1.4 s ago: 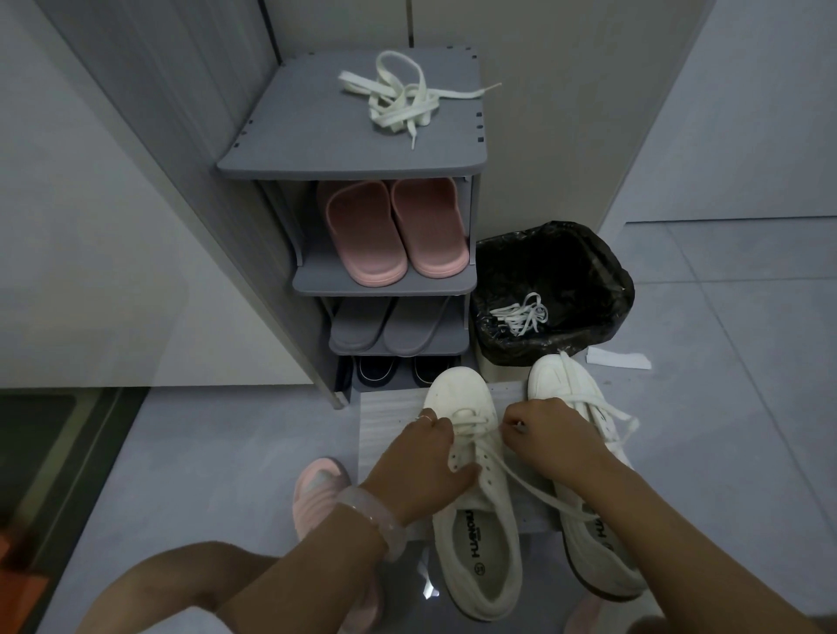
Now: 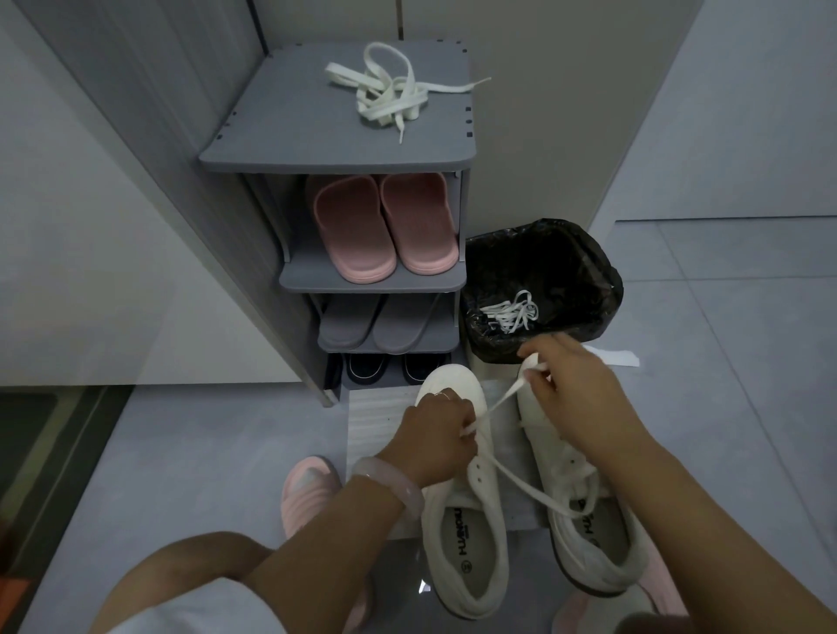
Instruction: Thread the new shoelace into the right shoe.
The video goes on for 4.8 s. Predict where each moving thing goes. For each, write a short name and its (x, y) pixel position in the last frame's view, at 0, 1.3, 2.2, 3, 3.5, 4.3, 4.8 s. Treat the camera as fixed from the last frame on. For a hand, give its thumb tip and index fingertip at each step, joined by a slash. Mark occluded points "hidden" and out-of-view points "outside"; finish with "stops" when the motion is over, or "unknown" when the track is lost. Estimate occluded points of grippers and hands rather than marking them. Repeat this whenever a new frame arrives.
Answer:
white flat shoelace: (497, 403) (504, 359) (483, 391) (469, 423) (470, 427) (463, 426) (442, 427)
left hand: (468, 430)/(469, 418) (507, 374)/(504, 396) (456, 404)/(456, 398) (461, 437)/(474, 434) (464, 439)/(480, 436) (452, 421)/(460, 430) (411, 376)/(419, 392)
right hand: (530, 367)/(518, 351) (524, 295)/(512, 265) (525, 379)/(510, 394) (494, 437)/(491, 426) (485, 431)/(485, 431) (455, 451)/(454, 400) (456, 442)/(457, 399)

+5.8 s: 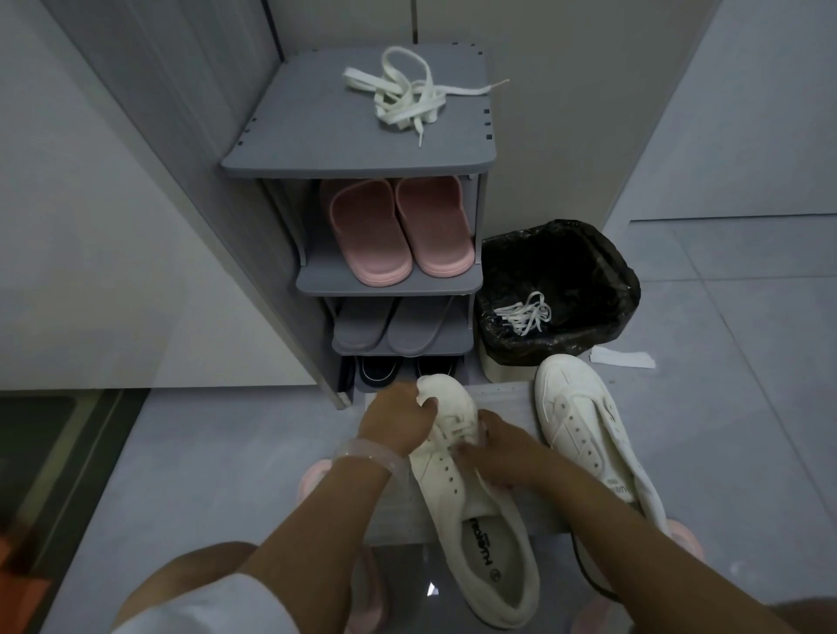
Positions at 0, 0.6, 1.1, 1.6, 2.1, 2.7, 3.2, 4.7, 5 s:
white canvas sneaker: (468, 497) (475, 498) (489, 510) (489, 488) stops
white flat shoelace: (447, 426) (467, 435) (501, 422) (480, 425) (486, 407) (488, 426) (491, 424) (515, 459) (491, 429)
left hand: (428, 391)/(415, 388) (449, 405)/(441, 408) (509, 387)/(513, 393) (452, 386)/(446, 367) (426, 321)/(440, 339) (476, 431)/(470, 414) (479, 439)/(462, 456) (486, 430)/(484, 428) (477, 417)/(482, 421)
right hand: (452, 439)/(470, 413) (468, 462)/(499, 411) (482, 442)/(505, 408) (537, 387)/(528, 371) (491, 451)/(531, 374) (512, 425)/(503, 408) (484, 447)/(500, 382) (537, 432)/(550, 460) (497, 429)/(497, 428)

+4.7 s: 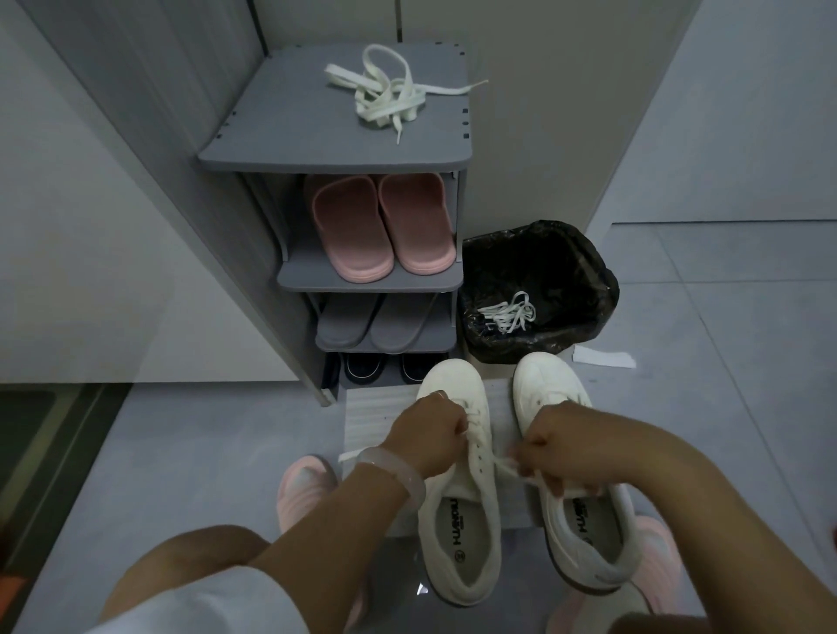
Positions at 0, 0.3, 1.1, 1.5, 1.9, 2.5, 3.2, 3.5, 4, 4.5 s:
white flat shoelace: (489, 452) (468, 424) (473, 442) (487, 451) (508, 453) (476, 442) (470, 422) (487, 422) (459, 428) (454, 414)
left hand: (463, 424)/(462, 423) (455, 412)/(460, 416) (464, 454)/(453, 425) (464, 447)/(461, 426) (477, 444)/(484, 431) (440, 414)/(450, 427) (461, 390)/(465, 386) (461, 481)/(446, 439) (424, 432)/(422, 432) (258, 243)/(271, 226)
right hand: (510, 426)/(521, 453) (473, 424)/(474, 422) (469, 423)/(470, 434) (478, 407)/(480, 431) (510, 383)/(508, 404) (479, 432)/(460, 405) (515, 407)/(499, 406) (589, 315)/(600, 303) (484, 467)/(459, 407) (586, 286)/(608, 308)

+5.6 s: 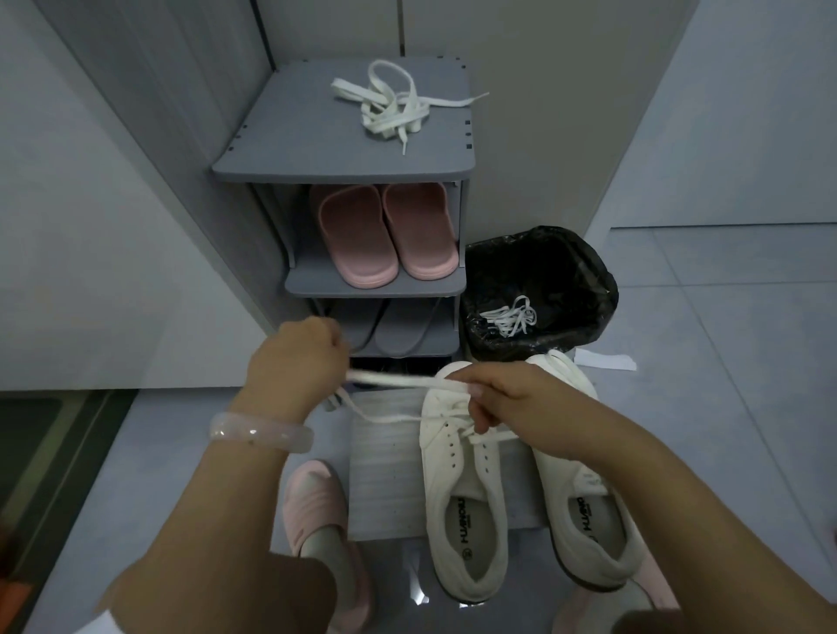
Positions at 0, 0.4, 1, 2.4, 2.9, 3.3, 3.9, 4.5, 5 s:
white flat shoelace: (425, 392) (439, 411) (452, 425) (454, 439) (498, 419) (458, 423) (496, 420) (464, 428) (471, 425)
left hand: (347, 330)/(356, 339) (466, 376)/(459, 384) (425, 409)/(426, 410) (470, 464)/(451, 447) (447, 458)/(443, 455) (442, 456)/(440, 453) (448, 460)/(440, 457) (438, 434)/(437, 448) (460, 459)/(445, 466)
right hand: (460, 383)/(438, 385) (443, 386)/(443, 378) (474, 420)/(465, 428) (459, 442)/(451, 450) (678, 312)/(669, 303) (457, 434)/(458, 422) (576, 383)/(576, 355) (486, 420)/(484, 418) (503, 409)/(505, 407)

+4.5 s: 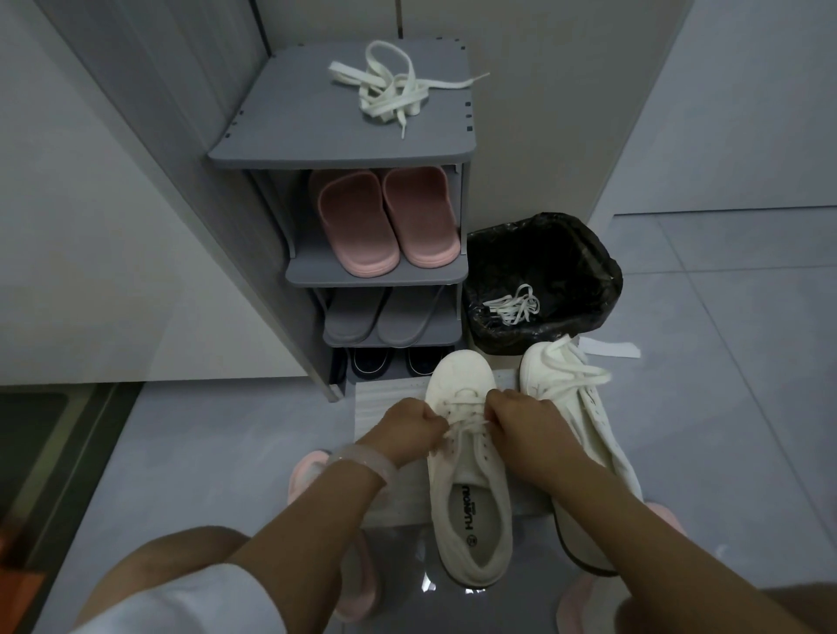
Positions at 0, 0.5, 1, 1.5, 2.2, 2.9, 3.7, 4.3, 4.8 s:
white flat shoelace: (467, 416) (473, 413) (504, 397) (510, 404) (523, 373) (475, 366) (464, 399) stops
left hand: (441, 422)/(440, 436) (463, 447)/(448, 453) (514, 435)/(486, 441) (452, 340)/(455, 348) (531, 396)/(536, 417) (426, 352)/(410, 324) (469, 437)/(481, 431) (476, 441)/(481, 441) (469, 428)/(480, 437)
right hand: (489, 408)/(486, 406) (506, 397)/(508, 394) (527, 353)/(510, 343) (619, 315)/(596, 321) (607, 255)/(578, 256) (613, 288)/(606, 273) (501, 419)/(491, 418) (495, 425)/(496, 428) (479, 447)/(495, 417)

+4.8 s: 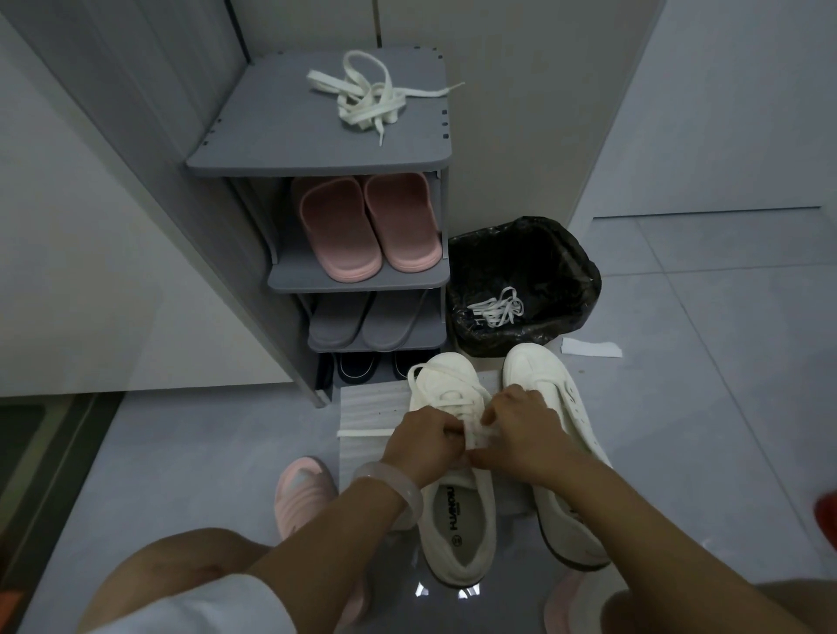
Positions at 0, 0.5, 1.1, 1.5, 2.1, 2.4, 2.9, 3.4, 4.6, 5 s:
white flat shoelace: (450, 404) (447, 399) (454, 406) (443, 408) (442, 416) (437, 417) (449, 411) (443, 417) (487, 376) (472, 384)
left hand: (453, 430)/(463, 439) (455, 422)/(466, 430) (446, 421)/(428, 411) (421, 347)/(412, 381) (429, 412)/(411, 423) (416, 383)/(409, 389) (435, 415)/(414, 425) (425, 421)/(411, 438) (430, 380)/(446, 391) (429, 433)/(425, 456)
right hand: (462, 449)/(478, 418) (456, 445)/(453, 399) (447, 458)/(465, 364) (437, 465)/(460, 382) (446, 471)/(456, 376) (442, 469)/(455, 386) (442, 466)/(456, 384) (442, 466)/(458, 386) (553, 321)/(535, 303) (531, 303)/(522, 280)

